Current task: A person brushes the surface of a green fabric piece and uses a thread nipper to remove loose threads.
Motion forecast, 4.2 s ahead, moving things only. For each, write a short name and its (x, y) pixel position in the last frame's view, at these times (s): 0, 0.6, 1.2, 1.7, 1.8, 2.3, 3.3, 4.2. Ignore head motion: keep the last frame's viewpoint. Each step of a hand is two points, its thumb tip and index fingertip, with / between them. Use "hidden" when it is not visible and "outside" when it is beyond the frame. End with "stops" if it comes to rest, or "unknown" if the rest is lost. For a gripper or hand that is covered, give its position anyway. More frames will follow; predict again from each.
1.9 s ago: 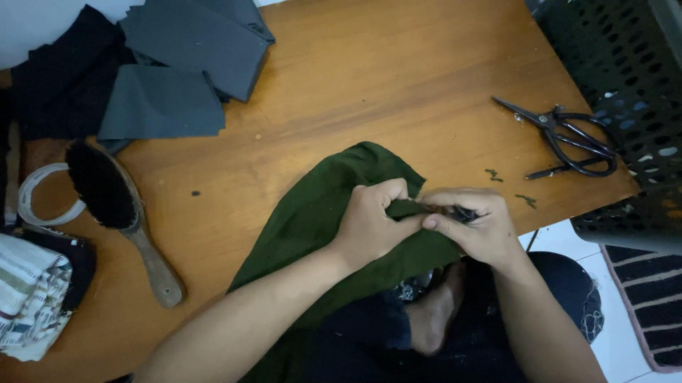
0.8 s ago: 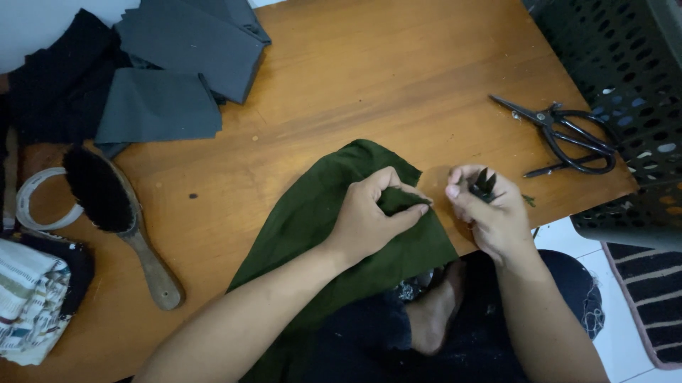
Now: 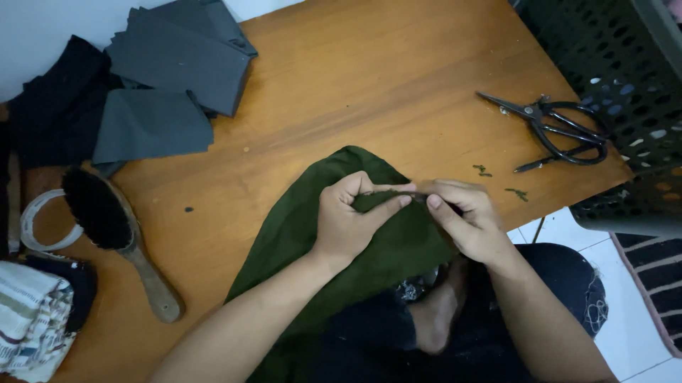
green fabric piece: (304, 239) (306, 240) (309, 240) (343, 270) (342, 270) (342, 272) (339, 283) (342, 283)
small black thread nipper: (428, 199) (440, 204) (443, 212) (454, 209) (455, 207) (452, 207) (428, 203) (423, 216)
left hand: (408, 195)/(376, 216) (411, 202)/(380, 222) (429, 210)/(383, 224) (391, 181)/(389, 200) (387, 182)/(390, 195) (404, 206)/(399, 208) (409, 206)/(366, 230) (407, 219)/(393, 233)
right hand: (429, 194)/(408, 201) (428, 193)/(425, 223) (409, 218)/(408, 209) (418, 217)/(425, 211) (419, 215)/(424, 207) (418, 212)/(417, 202) (444, 179)/(442, 217) (436, 187)/(456, 226)

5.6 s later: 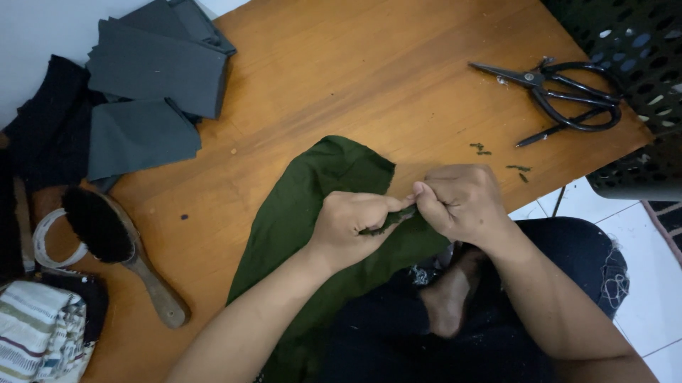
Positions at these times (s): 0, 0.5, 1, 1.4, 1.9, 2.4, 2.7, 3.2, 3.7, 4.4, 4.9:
green fabric piece: (332, 283) (332, 283) (333, 282) (334, 284) (336, 286) (338, 280) (337, 268) (336, 272) stops
small black thread nipper: (410, 211) (410, 211) (409, 210) (409, 209) (437, 200) (450, 186) (450, 184) (446, 173) (406, 186) stops
left hand: (402, 210)/(376, 231) (401, 209)/(365, 231) (401, 208)/(361, 229) (404, 206)/(367, 230) (409, 208)/(367, 228) (409, 204)/(374, 209) (393, 191)/(377, 199) (401, 194)/(368, 198) (394, 186)/(362, 199) (397, 186)/(369, 209) (399, 188)/(369, 209)
right hand: (422, 175)/(452, 215) (421, 178)/(450, 216) (421, 179)/(449, 216) (420, 175)/(450, 214) (402, 213)/(397, 201) (413, 192)/(407, 193) (411, 186)/(410, 187) (442, 153)/(419, 172) (413, 174)/(418, 199) (418, 178)/(408, 195) (417, 180)/(407, 188)

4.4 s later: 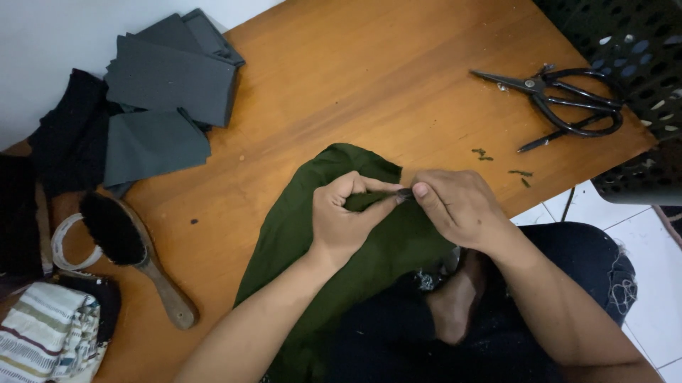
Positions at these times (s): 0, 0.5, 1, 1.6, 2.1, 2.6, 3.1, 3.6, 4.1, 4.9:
small black thread nipper: (407, 193) (406, 193) (407, 194) (406, 196) (405, 197) (403, 198) (405, 197) (401, 197) (400, 198) (438, 183)
left hand: (399, 192)/(371, 213) (401, 194)/(372, 214) (404, 202)/(379, 214) (404, 201)/(377, 215) (405, 204)/(385, 213) (408, 204)/(386, 213) (408, 205)/(386, 214) (406, 205)/(387, 212) (409, 205)/(387, 215) (411, 206)/(387, 212)
right hand: (419, 184)/(410, 200) (419, 185)/(409, 193) (417, 179)/(421, 207) (418, 185)/(411, 202) (415, 185)/(410, 204) (413, 186)/(418, 207) (416, 186)/(407, 206) (408, 186)/(410, 198) (401, 188)/(414, 199) (417, 187)/(401, 178)

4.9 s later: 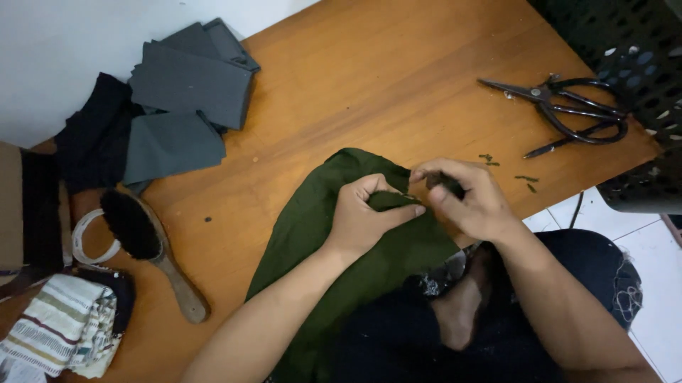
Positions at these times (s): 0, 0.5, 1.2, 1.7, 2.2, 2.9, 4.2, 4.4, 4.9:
green fabric piece: (355, 277) (356, 275) (350, 269) (351, 269) (351, 269) (344, 262) (331, 243) stops
small black thread nipper: (445, 185) (453, 186) (455, 186) (452, 189) (446, 187) (480, 170) (490, 186) (544, 185) (482, 186)
thin white thread: hidden hidden hidden hidden hidden (444, 185) (442, 202) (466, 198) hidden
left hand: (419, 207)/(395, 213) (416, 214)/(396, 217) (397, 197)/(395, 198) (402, 198)/(394, 200) (403, 198)/(392, 203) (352, 181)/(342, 179) (270, 119)/(279, 125) (266, 119)/(277, 126) (265, 118)/(274, 127)
right hand: (425, 188)/(409, 180) (423, 190)/(421, 193) (417, 188)/(412, 176) (410, 205)/(412, 196) (419, 191)/(418, 193) (447, 181)/(453, 179) (470, 208)/(472, 206) (522, 207)/(526, 205) (673, 102)/(681, 92)

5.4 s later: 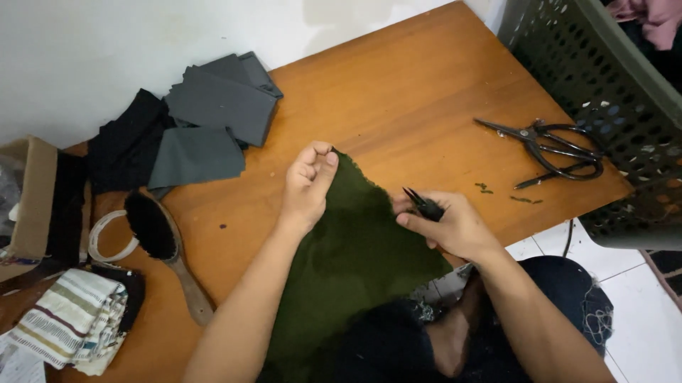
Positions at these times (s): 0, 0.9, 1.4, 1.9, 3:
green fabric piece: (346, 261) (337, 253) (336, 263) (345, 264) (358, 269)
small black thread nipper: (424, 205) (434, 219) (452, 209) (452, 207) (445, 208)
left hand: (324, 153)/(327, 152) (294, 138)/(301, 141) (329, 178)/(331, 174) (361, 183)/(356, 177) (402, 211)/(389, 215)
right hand: (401, 215)/(397, 201) (405, 239)/(427, 232) (417, 228)/(445, 225) (415, 226)/(446, 222) (414, 223)/(441, 222)

